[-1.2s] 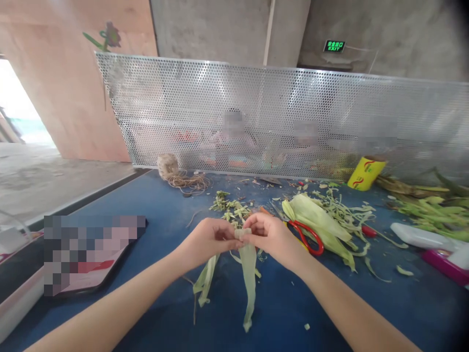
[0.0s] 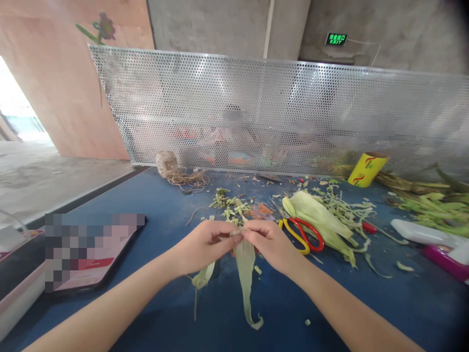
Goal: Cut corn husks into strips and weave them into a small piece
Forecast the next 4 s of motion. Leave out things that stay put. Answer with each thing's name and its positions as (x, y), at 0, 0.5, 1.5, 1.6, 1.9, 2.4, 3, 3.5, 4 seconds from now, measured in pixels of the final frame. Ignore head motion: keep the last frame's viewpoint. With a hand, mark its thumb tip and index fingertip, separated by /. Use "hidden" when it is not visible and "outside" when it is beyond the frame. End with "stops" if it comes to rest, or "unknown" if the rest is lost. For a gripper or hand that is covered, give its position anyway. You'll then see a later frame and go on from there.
pale green corn husk piece: (245, 269) (234, 255) (294, 198) (288, 199) (244, 250) (213, 249) (206, 267) (178, 277) (170, 272)
thin corn husk strip: hidden hidden hidden (184, 280) (188, 255) (196, 255) hidden hidden hidden
left hand: (241, 237)/(233, 254) (239, 233)/(226, 238) unknown
right hand: (244, 233)/(255, 247) (240, 223)/(244, 237) (304, 181)/(308, 191) (298, 183)/(302, 193) (242, 217)/(245, 225) (226, 226)/(225, 227) (235, 257)/(230, 252) (365, 179)/(373, 175) (219, 226)/(209, 221)

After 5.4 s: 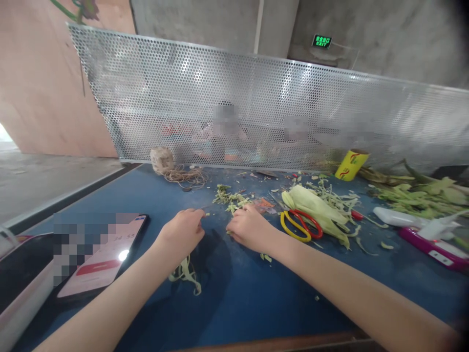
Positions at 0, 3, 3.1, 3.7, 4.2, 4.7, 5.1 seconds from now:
pale green corn husk piece: (185, 266) (180, 259) (180, 261) (183, 265) (184, 270) (181, 249) (181, 249)
small pile of husk scraps: (234, 200) (234, 200) (234, 200) (240, 212) (243, 219) (244, 207) (234, 202)
left hand: (196, 228)/(205, 221) (192, 218)/(182, 224) (193, 219)/(182, 225) (194, 220)/(185, 225) (199, 221)/(192, 224) (215, 202)/(215, 196) (226, 200)/(225, 185)
right hand: (232, 233)/(232, 235) (291, 220)/(285, 222) (277, 219)/(275, 218) (267, 232)/(259, 223) (280, 235)/(265, 224) (263, 213)/(258, 207) (230, 217)/(243, 209)

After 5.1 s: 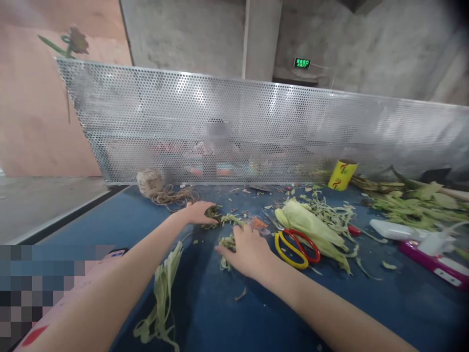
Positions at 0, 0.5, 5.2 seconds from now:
left hand: (218, 223)/(217, 206) (204, 218)/(211, 207) unknown
right hand: (221, 247)/(235, 234) (233, 246)/(231, 232) unknown

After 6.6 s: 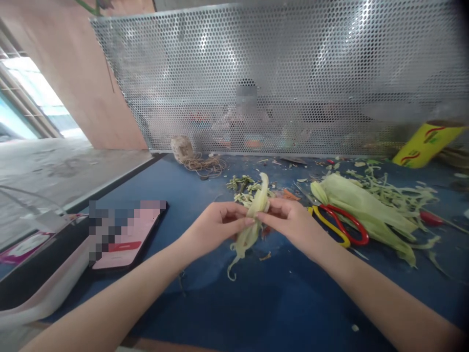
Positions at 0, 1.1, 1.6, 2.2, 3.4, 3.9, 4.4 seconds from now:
pale green corn husk piece: (253, 217) (281, 254) (294, 237) hidden (276, 255) (271, 266) (271, 268)
pale green corn husk strip: hidden hidden (240, 222) (234, 212) (247, 231) (254, 240) (260, 261)
left hand: (258, 224)/(257, 224) (255, 227)/(249, 231) (247, 211)/(242, 215) (244, 204)/(242, 205) (252, 214)/(246, 216) (256, 222)/(250, 223) (264, 226)/(261, 232)
right hand: (257, 217)/(248, 212) (257, 230)/(259, 217) (279, 203)/(274, 203) unknown

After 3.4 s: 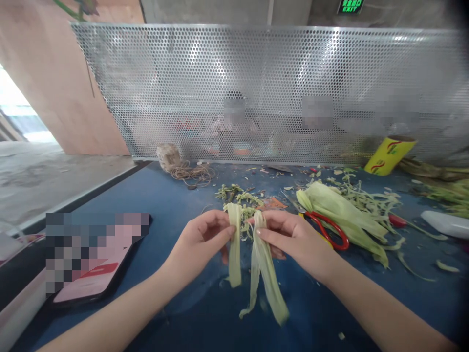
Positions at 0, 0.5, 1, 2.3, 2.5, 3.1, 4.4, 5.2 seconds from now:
pale green corn husk piece: (265, 266) (261, 281) (262, 283) (254, 227) (250, 227) (244, 244) (242, 261) (258, 273)
pale green corn husk strip: (234, 246) (242, 256) (249, 278) hidden hidden hidden hidden hidden
left hand: (239, 228)/(233, 230) (244, 236)/(237, 237) (251, 240)/(249, 246) (250, 246)/(247, 235) (248, 242)/(244, 232) (250, 231)/(249, 234) (251, 244)/(253, 249) (259, 244)/(267, 253)
right hand: (256, 230)/(246, 229) (253, 243)/(241, 217) (249, 237)/(250, 228) (268, 211)/(270, 217) (266, 217)/(267, 221) (265, 218)/(259, 219) (263, 230)/(264, 230) (261, 220)/(268, 222)

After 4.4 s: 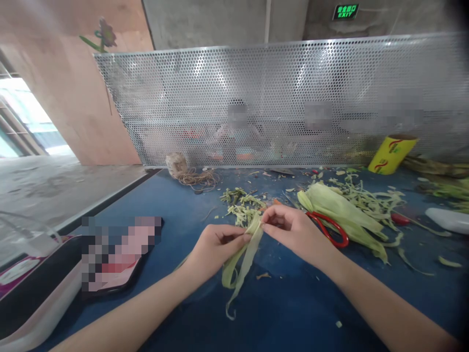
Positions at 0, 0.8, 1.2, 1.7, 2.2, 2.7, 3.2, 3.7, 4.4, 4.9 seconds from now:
pale green corn husk piece: (245, 254) (259, 263) (257, 260) (254, 255) (264, 245) (274, 245) (273, 258) (274, 260) (263, 258) (261, 269)
thin corn husk strip: (193, 252) (193, 252) (193, 252) (193, 252) (193, 252) (193, 252) (193, 257) (193, 259) (219, 212) (261, 285)
left hand: (252, 238)/(254, 244) (259, 239)/(267, 247) (267, 246)/(268, 253) (265, 242)/(269, 254) (274, 265)/(276, 267) (215, 229)/(210, 226) (218, 231)/(213, 231) (217, 232)/(216, 230) (211, 196)/(209, 196) (247, 225)/(245, 228)
right hand: (262, 226)/(264, 227) (260, 217)/(267, 219) (259, 215)/(269, 209) (254, 227)/(242, 226) (267, 209)/(257, 212) (271, 203)/(266, 206) (264, 212)/(267, 216) (262, 216)/(263, 220) (265, 217)/(267, 221) (260, 238)/(269, 234)

